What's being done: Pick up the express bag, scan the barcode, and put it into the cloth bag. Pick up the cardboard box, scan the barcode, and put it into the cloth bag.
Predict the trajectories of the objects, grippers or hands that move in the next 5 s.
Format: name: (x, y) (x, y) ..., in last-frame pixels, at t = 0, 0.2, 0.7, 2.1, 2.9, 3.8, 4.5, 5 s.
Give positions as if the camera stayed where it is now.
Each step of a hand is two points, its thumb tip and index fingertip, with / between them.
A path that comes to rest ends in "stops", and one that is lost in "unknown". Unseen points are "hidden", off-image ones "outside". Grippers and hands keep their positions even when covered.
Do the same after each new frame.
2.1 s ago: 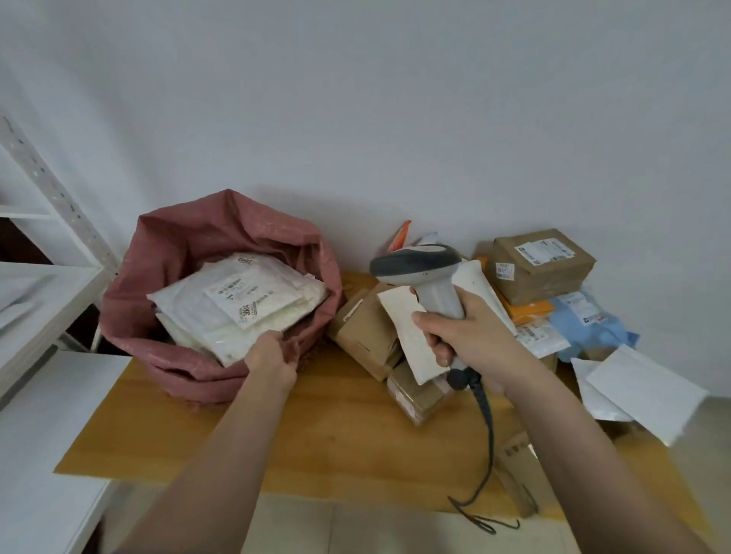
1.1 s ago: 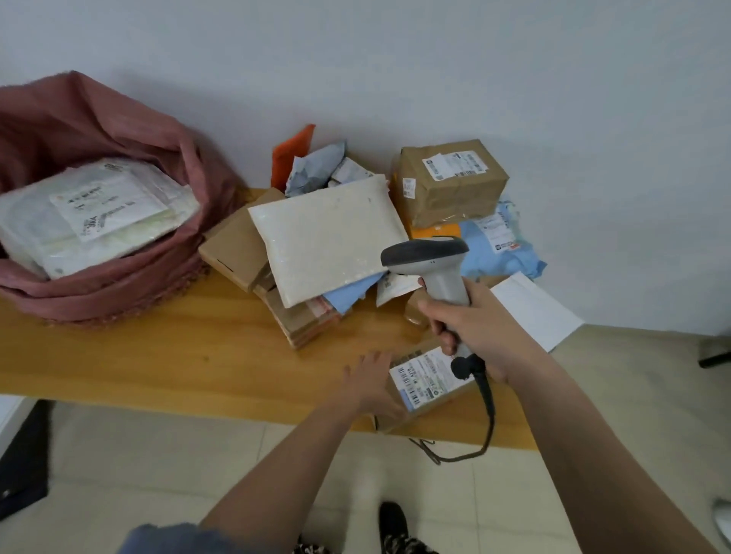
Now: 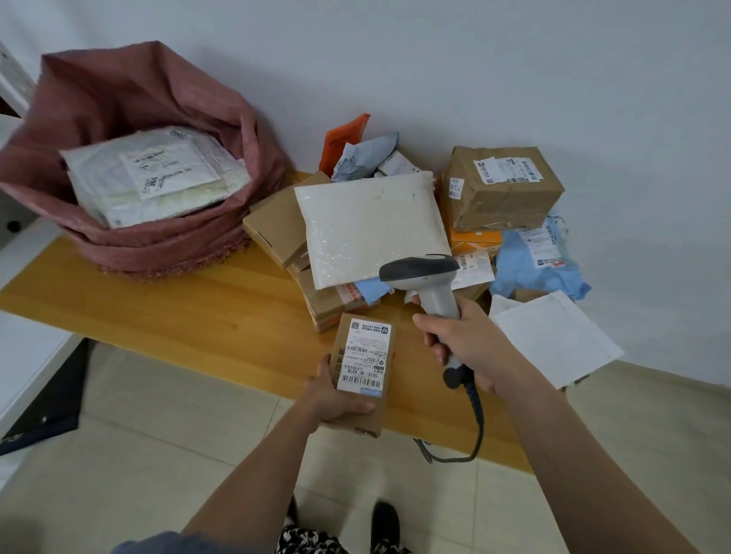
barcode scanner: (433, 291) (431, 290) (430, 251) (115, 128) (274, 124) (637, 258) (556, 311) (481, 315)
small labeled cardboard box: (362, 368) (364, 366) (361, 344) (156, 178) (142, 146) stops
small white envelope: (557, 338) (557, 338) (557, 338) (557, 338) (557, 338) (557, 338) (512, 348) (427, 336)
small white mailer with blue-marked label: (500, 305) (500, 305) (500, 305) (500, 305) (500, 305) (500, 305) (469, 316) (429, 384)
plain creased cardboard box: hidden hidden hidden hidden hidden (568, 287) (499, 300) (414, 379)
left hand: (375, 405)/(328, 354) (374, 406)/(330, 358) (323, 383)/(332, 343) (112, 211)/(113, 201) (199, 187)/(208, 190) (519, 309)/(466, 297) (509, 336)/(469, 326) (405, 314)/(374, 303)
right hand: (412, 314)/(410, 303) (411, 314)/(409, 302) (403, 279)/(402, 270) (90, 166)/(112, 183) (245, 155)/(255, 158) (605, 271)/(607, 270) (540, 329)/(539, 321) (463, 332)/(466, 329)

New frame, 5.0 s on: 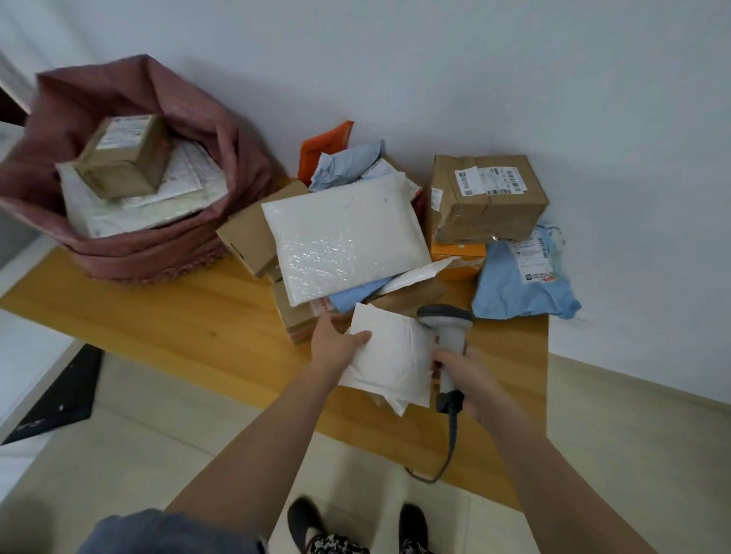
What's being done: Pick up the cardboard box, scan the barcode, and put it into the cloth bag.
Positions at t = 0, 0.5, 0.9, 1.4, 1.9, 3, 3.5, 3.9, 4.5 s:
barcode scanner: (449, 336) (399, 315) (392, 286) (410, 216) (415, 158) (264, 77) (179, 74) (142, 46) (118, 24)
small white envelope: (391, 355) (339, 332) (321, 308) (331, 238) (343, 182) (229, 113) (157, 97) (133, 101) (103, 118)
small white mailer with blue-marked label: (396, 403) (366, 368) (358, 337) (345, 278) (346, 284) stops
plain creased cardboard box: (380, 397) (349, 374) (373, 345) stops
left hand: (370, 332)/(342, 318) (325, 336)/(316, 316) (304, 336)/(296, 299) (314, 255)/(304, 236) (309, 212)/(313, 183) (215, 144)/(223, 122) (139, 113)/(157, 105) (114, 112)/(131, 105) (76, 117)/(94, 109)
right hand: (429, 353)/(433, 349) (368, 331)/(386, 324) (362, 296)/(380, 296) (372, 225)/(391, 222) (386, 166)/(400, 168) (240, 103)/(247, 102) (161, 109)/(173, 111) (135, 95)/(141, 99) (104, 69)/(113, 69)

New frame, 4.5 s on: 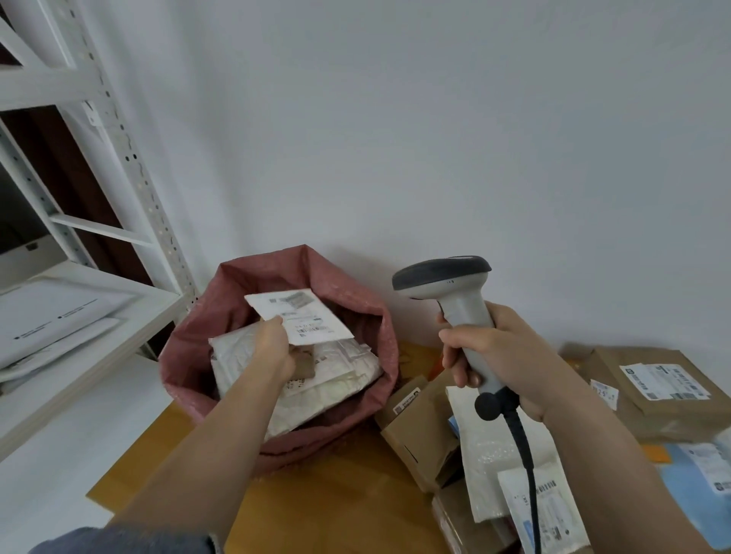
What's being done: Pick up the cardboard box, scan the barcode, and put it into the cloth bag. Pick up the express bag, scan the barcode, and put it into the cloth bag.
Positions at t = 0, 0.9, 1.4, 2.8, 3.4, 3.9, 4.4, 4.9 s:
barcode scanner: (457, 300) (631, 367) (703, 420) (547, 362) (524, 333) (495, 347) (604, 375) (673, 404)
small white envelope: (300, 316) (321, 310) stops
small white mailer with blue-marked label: (544, 508) (544, 508) (557, 511) (407, 377) (362, 324) (271, 317) stops
large cream bubble mailer: (493, 443) (493, 443) (493, 443) (493, 443) (493, 443) (493, 443) (493, 443) (536, 449)
left hand: (285, 320)/(297, 310) (420, 376)/(420, 363) (537, 516)/(511, 465) (372, 365)/(377, 362) (335, 352)/(334, 343) (327, 356)/(320, 350) (453, 407)/(452, 404) (492, 451)/(471, 445)
right hand: (438, 336)/(434, 330) (605, 394)/(595, 388) (686, 448)/(674, 441) (536, 396)/(538, 399) (505, 365)/(504, 366) (476, 375)/(476, 373) (585, 397)/(577, 390) (654, 427)/(647, 418)

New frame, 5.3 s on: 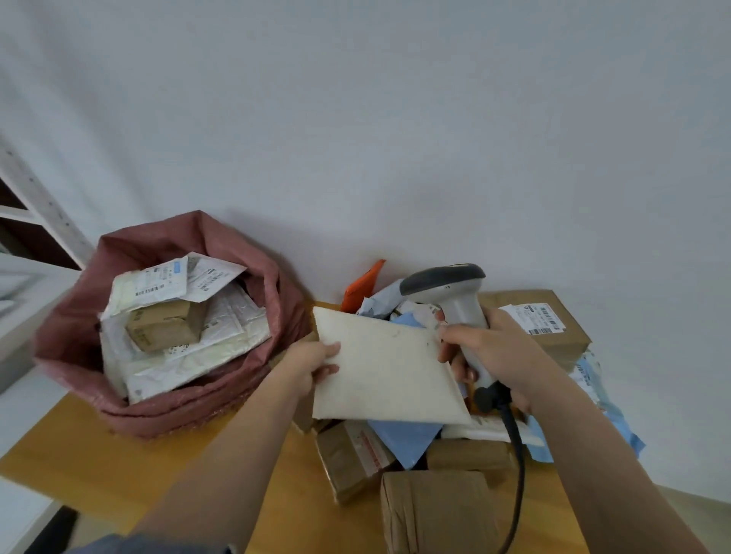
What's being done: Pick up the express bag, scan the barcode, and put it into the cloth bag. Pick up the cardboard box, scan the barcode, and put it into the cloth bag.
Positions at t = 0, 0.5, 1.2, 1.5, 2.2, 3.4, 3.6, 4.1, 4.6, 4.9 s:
barcode scanner: (457, 303) (474, 258) (417, 279) (395, 291) (360, 283) (263, 289) (274, 290) (314, 296) (396, 303) (456, 320)
large cream bubble mailer: (386, 369) (361, 230) (332, 328) (317, 317) (270, 294) (131, 278) (179, 301) (198, 297) stops
flat blue mailer: (405, 435) (405, 435) (405, 435) (405, 435) (405, 435) (405, 435) (405, 435) (405, 435) (405, 435) (397, 380)
left hand: (343, 346)/(334, 351) (313, 283)/(320, 272) (294, 335)/(289, 326) (263, 314)/(267, 305) (208, 294)/(210, 281) (81, 305)/(76, 288) (127, 309)/(128, 291) (214, 334)/(212, 342) (327, 360)/(325, 365) (364, 386)/(361, 388)
right hand: (437, 329)/(435, 325) (437, 275)/(446, 260) (388, 298)/(389, 289) (376, 310)/(379, 311) (345, 311)/(351, 316) (242, 312)/(254, 318) (255, 313)/(267, 317) (294, 315)/(301, 318) (377, 322)/(380, 322) (436, 339)/(440, 340)

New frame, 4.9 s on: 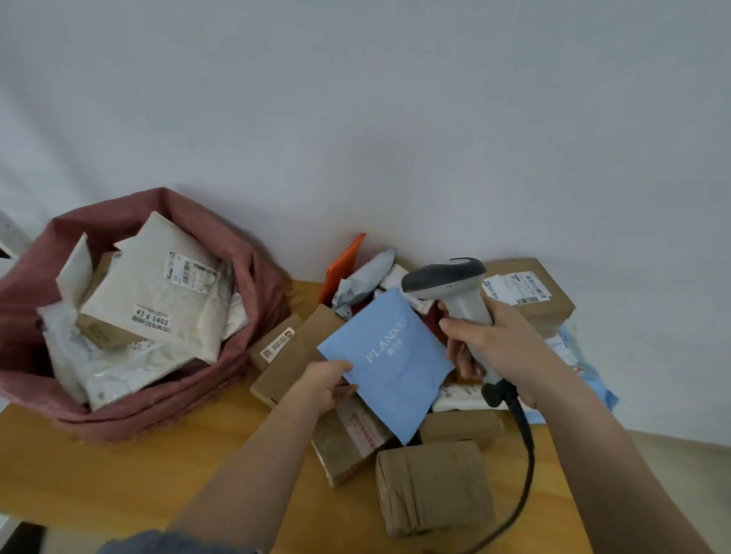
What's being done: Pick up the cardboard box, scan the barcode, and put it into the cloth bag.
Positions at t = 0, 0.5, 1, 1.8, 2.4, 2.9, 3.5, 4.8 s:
barcode scanner: (459, 299) (476, 273) (437, 249) (355, 267) (319, 258) (219, 259) (169, 282) (433, 298)
flat blue mailer: (388, 360) (367, 307) (330, 287) (276, 265) (248, 267) (127, 247) (62, 299) (69, 298)
flat cardboard box: (297, 360) (297, 360) (297, 360) (297, 360) (297, 360) (297, 360) (297, 360) (314, 356)
left hand: (356, 368)/(352, 370) (314, 290)/(323, 290) (293, 308)/(265, 277) (223, 315)/(227, 282) (193, 320)/(197, 289) (95, 314)/(86, 280) (55, 340)/(64, 342) (312, 412)/(293, 345)
right hand: (439, 320)/(442, 320) (450, 292)/(451, 291) (412, 271)/(407, 267) (336, 292)/(348, 307) (297, 288)/(314, 309) (195, 291)/(216, 307) (142, 316)/(165, 320) (413, 316)/(417, 318)

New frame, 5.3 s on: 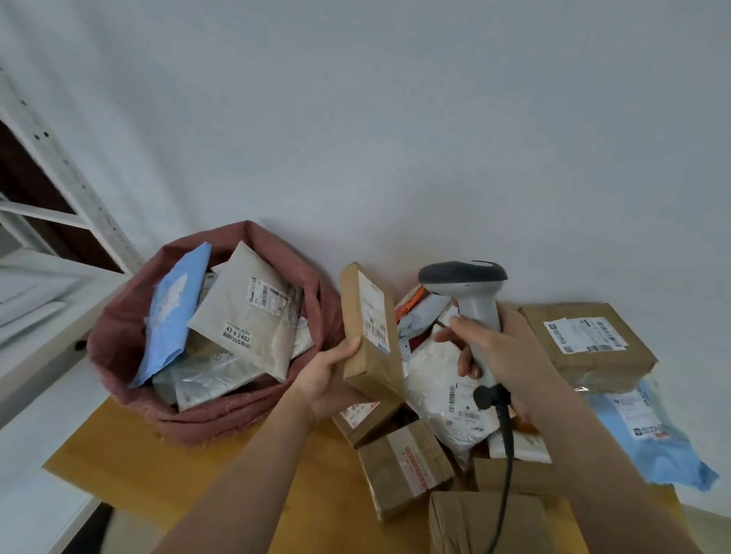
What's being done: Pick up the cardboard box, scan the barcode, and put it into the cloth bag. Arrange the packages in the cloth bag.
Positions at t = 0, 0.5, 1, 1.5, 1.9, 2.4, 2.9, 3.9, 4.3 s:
barcode scanner: (474, 299) (428, 303) (411, 298) (424, 301) (466, 296) (463, 389) (450, 412) stops
flat cardboard box: (371, 334) (381, 301) (324, 295) (311, 298) (322, 304) (353, 332) (338, 364) (237, 315) (246, 292)
left hand: (369, 345)/(384, 337) (369, 318)/(385, 303) (321, 325)/(320, 299) (316, 329)/(305, 301) (326, 336)/(318, 311) (357, 369)/(349, 338) (341, 404)/(332, 372) (202, 317)/(197, 293) (228, 296)/(221, 269)
right hand: (448, 316)/(450, 316) (404, 318)/(405, 307) (388, 319)/(393, 332) (402, 330)/(420, 365) (442, 316)/(445, 324) (446, 416)/(479, 381) (444, 446)/(467, 405) (256, 322)/(271, 308) (268, 299)/(274, 300)

